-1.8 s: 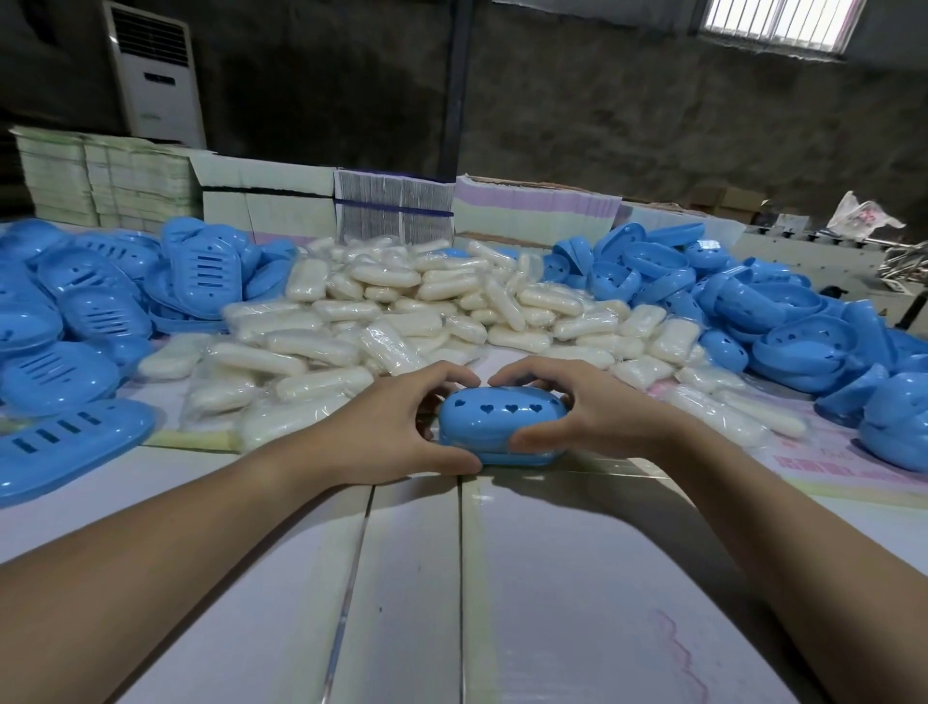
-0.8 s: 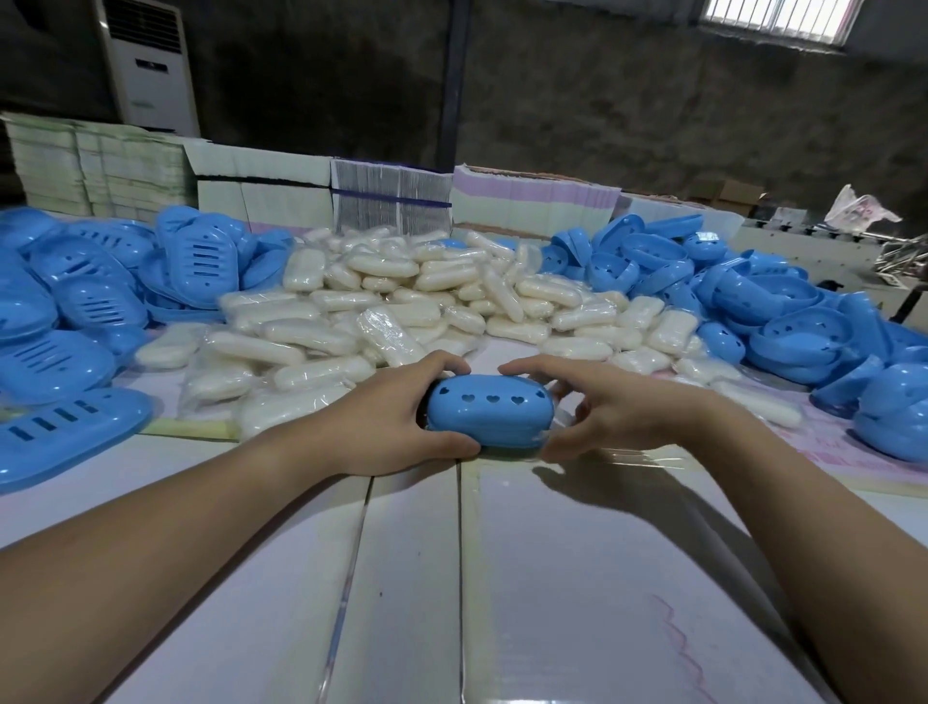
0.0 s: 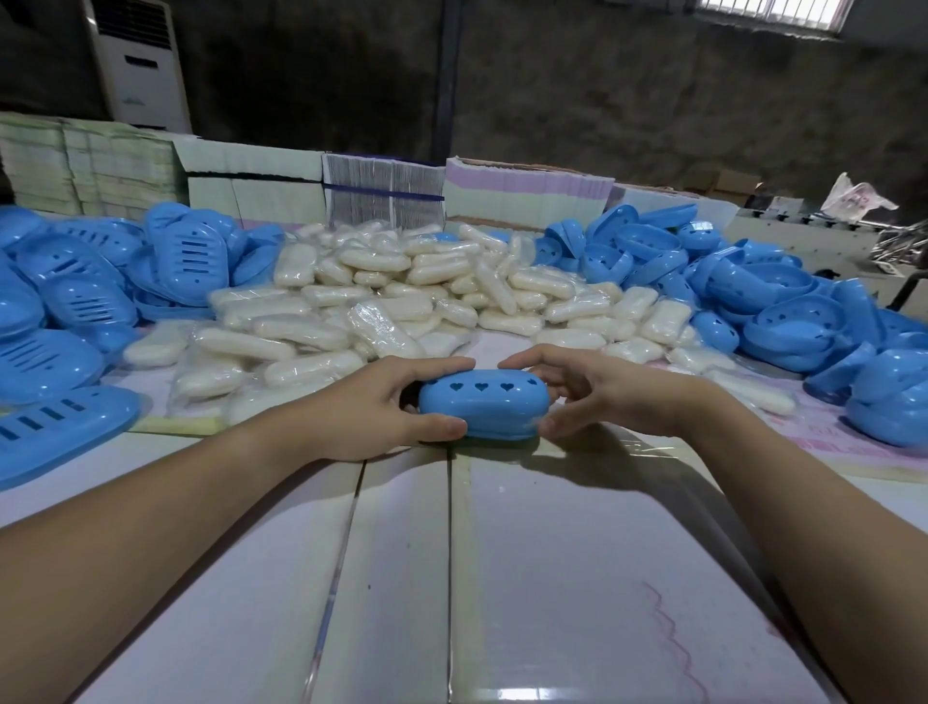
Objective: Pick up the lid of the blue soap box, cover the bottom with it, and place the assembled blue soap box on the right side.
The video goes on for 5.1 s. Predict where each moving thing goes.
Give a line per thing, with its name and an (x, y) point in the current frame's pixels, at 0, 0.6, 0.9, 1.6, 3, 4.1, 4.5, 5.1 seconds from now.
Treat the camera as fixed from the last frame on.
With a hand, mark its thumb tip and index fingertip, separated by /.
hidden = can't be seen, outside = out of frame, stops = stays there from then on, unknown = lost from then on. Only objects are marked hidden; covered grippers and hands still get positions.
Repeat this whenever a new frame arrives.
blue soap box lid with heart holes: (484, 398) (479, 395) (481, 399) (485, 407) (479, 391) hidden hidden outside
blue slotted soap box bottom: (496, 434) (486, 436) (494, 438) (486, 438) (461, 418) hidden hidden outside
right hand: (539, 434)/(503, 376) (522, 426)/(494, 353) (532, 434)/(504, 380) (507, 450)/(489, 385) (466, 415)/(471, 375) unknown

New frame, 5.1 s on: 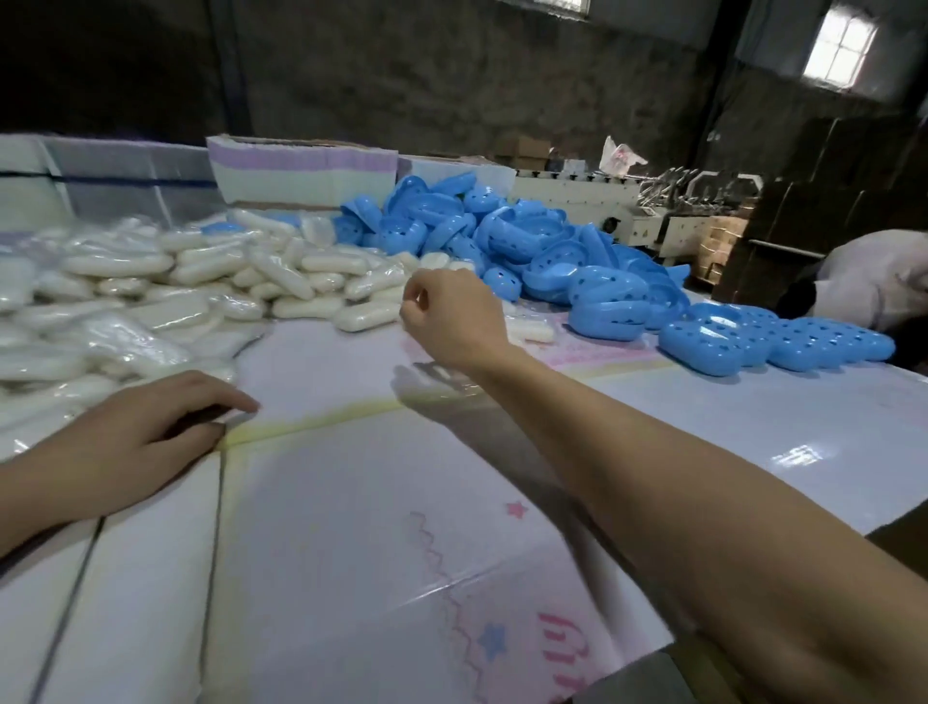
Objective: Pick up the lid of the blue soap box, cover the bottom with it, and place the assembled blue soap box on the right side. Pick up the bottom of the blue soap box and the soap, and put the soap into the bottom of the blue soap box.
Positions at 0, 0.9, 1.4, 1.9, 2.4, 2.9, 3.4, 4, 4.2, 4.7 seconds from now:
blue slotted soap box bottom: hidden hidden hidden hidden (216, 380) (215, 429) (211, 439) (220, 415) (226, 408) (236, 419)
wrapped white soap bar: hidden hidden hidden hidden hidden hidden hidden (238, 342) (235, 344) (215, 404)

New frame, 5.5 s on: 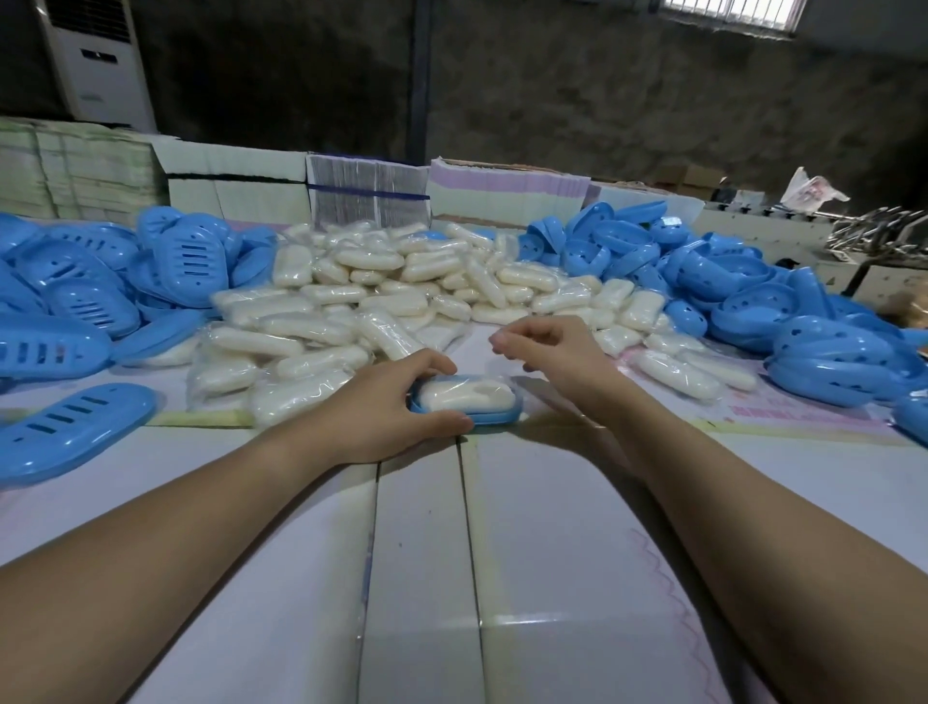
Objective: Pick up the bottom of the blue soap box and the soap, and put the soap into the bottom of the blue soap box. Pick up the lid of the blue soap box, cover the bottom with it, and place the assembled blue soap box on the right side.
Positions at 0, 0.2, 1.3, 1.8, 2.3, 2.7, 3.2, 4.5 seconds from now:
blue slotted soap box bottom: (471, 415) (481, 422) (492, 445) (492, 447) (489, 446) (488, 445) (490, 429) hidden
wrapped white soap bar: (467, 395) (478, 403) (509, 418) (514, 419) (514, 420) (512, 417) (494, 406) hidden
blue soap box lid with heart holes: hidden hidden (828, 338) (826, 347) (776, 314) (638, 309) (527, 343) (484, 399)
left hand: (470, 420)/(459, 379) (476, 429)/(470, 385) (502, 447)/(506, 393) (501, 453)/(517, 398) (506, 453)/(513, 393) (506, 452)/(503, 388) (494, 434)/(472, 370) (479, 441)/(471, 379)
right hand: (493, 340)/(489, 340) (604, 304)/(595, 297) (779, 394)/(806, 377) (763, 371)/(764, 368) (695, 353)/(719, 342) (590, 275)/(602, 213) (529, 367)/(507, 318) (469, 433)/(452, 369)

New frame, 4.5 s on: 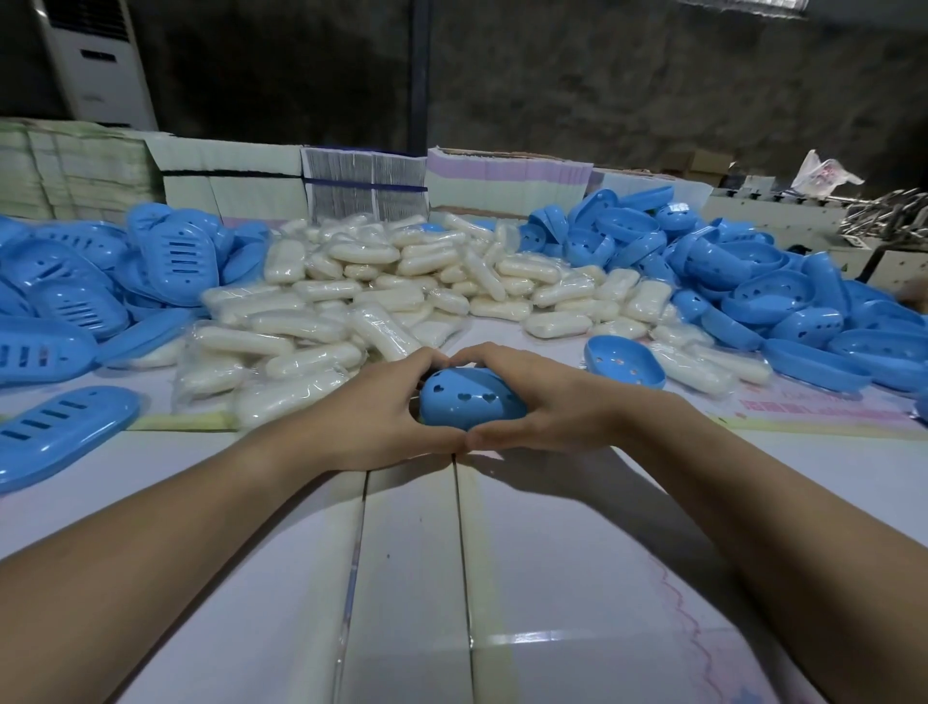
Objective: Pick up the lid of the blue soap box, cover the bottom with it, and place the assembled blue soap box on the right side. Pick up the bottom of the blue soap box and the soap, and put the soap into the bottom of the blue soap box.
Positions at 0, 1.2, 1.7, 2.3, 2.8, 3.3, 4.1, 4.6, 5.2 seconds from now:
blue soap box lid with heart holes: (471, 399) (844, 396) outside outside stops
blue slotted soap box bottom: hidden hidden hidden hidden hidden hidden (159, 269) (471, 364) (471, 392)
left hand: (474, 441)/(467, 375) (459, 425)/(469, 395) unknown
right hand: (464, 433)/(447, 365) (813, 401)/(865, 384) outside (651, 322)/(638, 319) (441, 344)/(433, 354) (399, 380)/(378, 374) (395, 386)/(373, 378) (516, 303)/(510, 287) (467, 323)/(460, 308)

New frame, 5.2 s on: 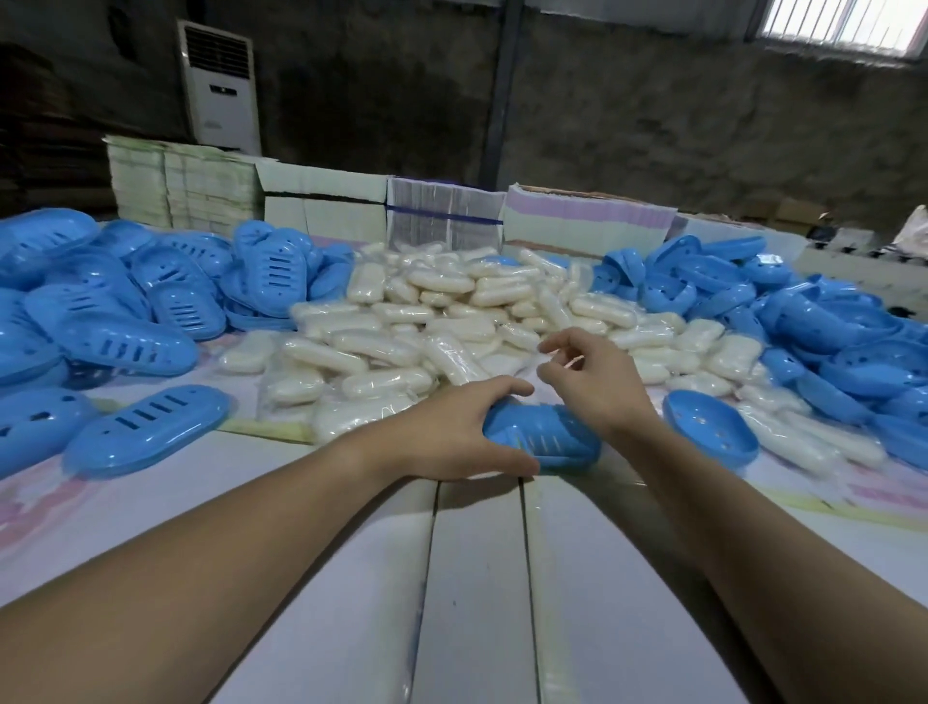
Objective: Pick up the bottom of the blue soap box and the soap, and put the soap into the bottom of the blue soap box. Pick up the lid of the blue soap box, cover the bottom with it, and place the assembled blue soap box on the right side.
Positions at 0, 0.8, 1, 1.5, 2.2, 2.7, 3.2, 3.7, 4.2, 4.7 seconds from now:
blue slotted soap box bottom: (542, 435) (547, 441) (551, 445) (557, 463) (554, 465) (561, 464) (574, 469) stops
wrapped white soap bar: (455, 360) (520, 341) (543, 399) (544, 437) (554, 441) (560, 443) (571, 445) (574, 445) (572, 446) hidden
blue soap box lid with heart holes: hidden hidden hidden hidden hidden hidden hidden (740, 343) (574, 388) (565, 428)
left hand: (537, 462)/(536, 385) (545, 472)/(534, 415) (540, 470)/(519, 403) (547, 473)/(534, 423) (528, 443)/(518, 419) (531, 439)/(525, 428) (563, 458)/(541, 425) (552, 461)/(541, 427) (551, 457)/(533, 401) (552, 466)/(551, 403)
right hand: (542, 363)/(536, 347) (524, 365)/(526, 316) (567, 426)/(540, 375) (577, 441)/(557, 419) (590, 454)/(582, 423) (614, 382)/(607, 372) (815, 410)/(814, 416) (730, 350)/(718, 339) (573, 397)/(587, 354) (565, 452)/(548, 390)

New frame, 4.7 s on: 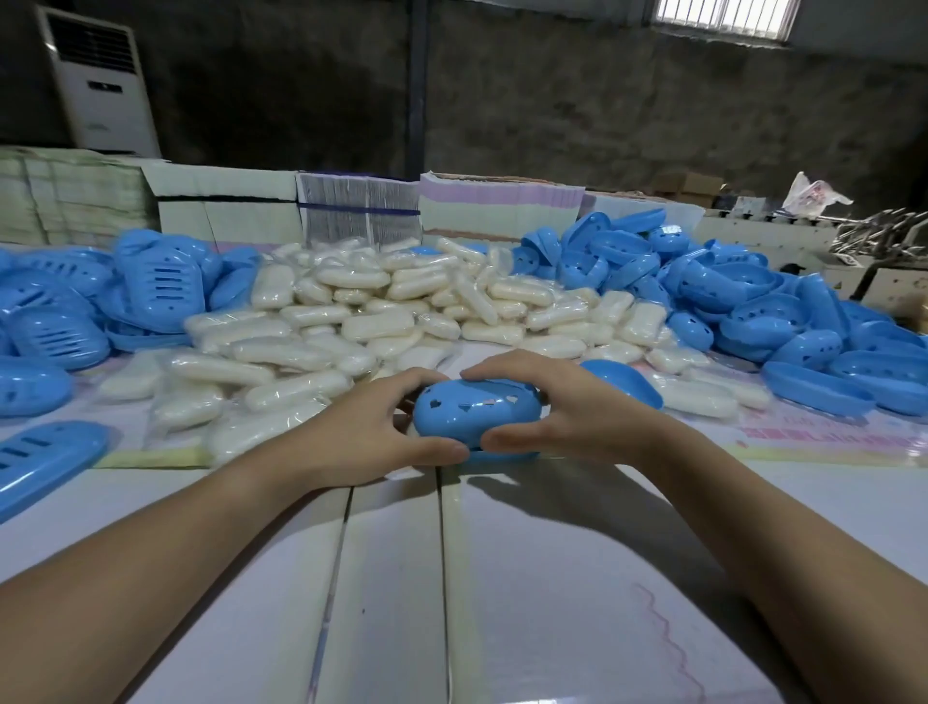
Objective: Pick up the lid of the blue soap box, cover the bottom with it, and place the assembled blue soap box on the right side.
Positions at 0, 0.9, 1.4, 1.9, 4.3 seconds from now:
blue slotted soap box bottom: (493, 456) (482, 468) (484, 453) (480, 434) outside
blue soap box lid with heart holes: (477, 412) (484, 428) (485, 421) (479, 410) outside
left hand: (465, 452)/(464, 390) (466, 470)/(476, 391) (466, 455)/(476, 387) (461, 439)/(472, 397) (443, 445)/(448, 428)
right hand: (478, 436)/(459, 376) (493, 461)/(478, 400) (495, 448)/(474, 390) (488, 441)/(470, 391) (687, 336)/(676, 338)

